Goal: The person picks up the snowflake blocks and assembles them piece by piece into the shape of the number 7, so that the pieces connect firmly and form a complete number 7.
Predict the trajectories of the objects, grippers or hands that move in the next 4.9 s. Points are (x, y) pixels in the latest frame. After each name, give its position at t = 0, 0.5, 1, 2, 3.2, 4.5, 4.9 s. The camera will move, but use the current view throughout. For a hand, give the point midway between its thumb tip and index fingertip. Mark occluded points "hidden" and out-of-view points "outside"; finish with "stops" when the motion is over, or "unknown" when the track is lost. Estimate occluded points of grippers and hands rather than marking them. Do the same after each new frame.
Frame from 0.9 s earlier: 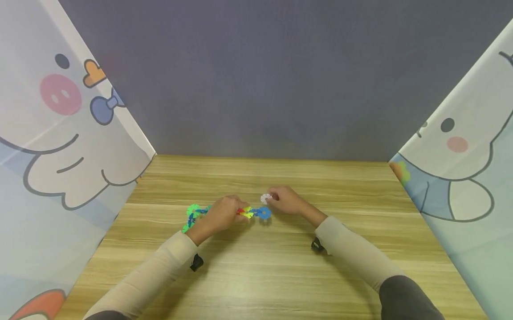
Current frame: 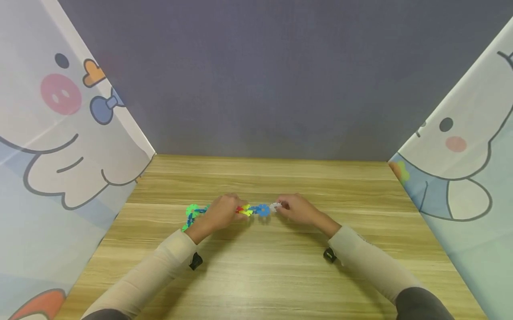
multicolored snowflake block assembly: (239, 210) (240, 209) (240, 208) (242, 210) (242, 210) (243, 197) (254, 189)
white snowflake block: (274, 206) (275, 206) (276, 206) (274, 210) (275, 210) (283, 206) (294, 205)
left hand: (246, 214) (248, 213) (248, 212) (248, 214) (249, 214) (250, 200) (226, 185)
right hand: (276, 213) (274, 213) (274, 212) (274, 216) (274, 216) (283, 213) (293, 211)

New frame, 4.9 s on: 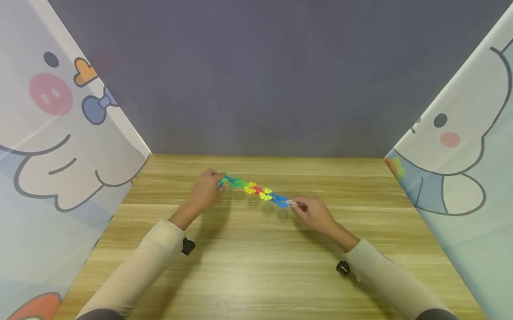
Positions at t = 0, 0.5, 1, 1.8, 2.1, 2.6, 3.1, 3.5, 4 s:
multicolored snowflake block assembly: (251, 188) (258, 189) (263, 189) (268, 199) (273, 202) (281, 206) stops
white snowflake block: (292, 204) (299, 207) (303, 208) (292, 236) (286, 244) (287, 250) stops
left hand: (223, 184) (218, 182) (222, 184) (238, 178) (249, 177) (261, 178) (264, 181) (265, 179) (260, 175)
right hand: (291, 209) (298, 213) (302, 214) (293, 247) (287, 254) (285, 257) (285, 261) (284, 262) (287, 242)

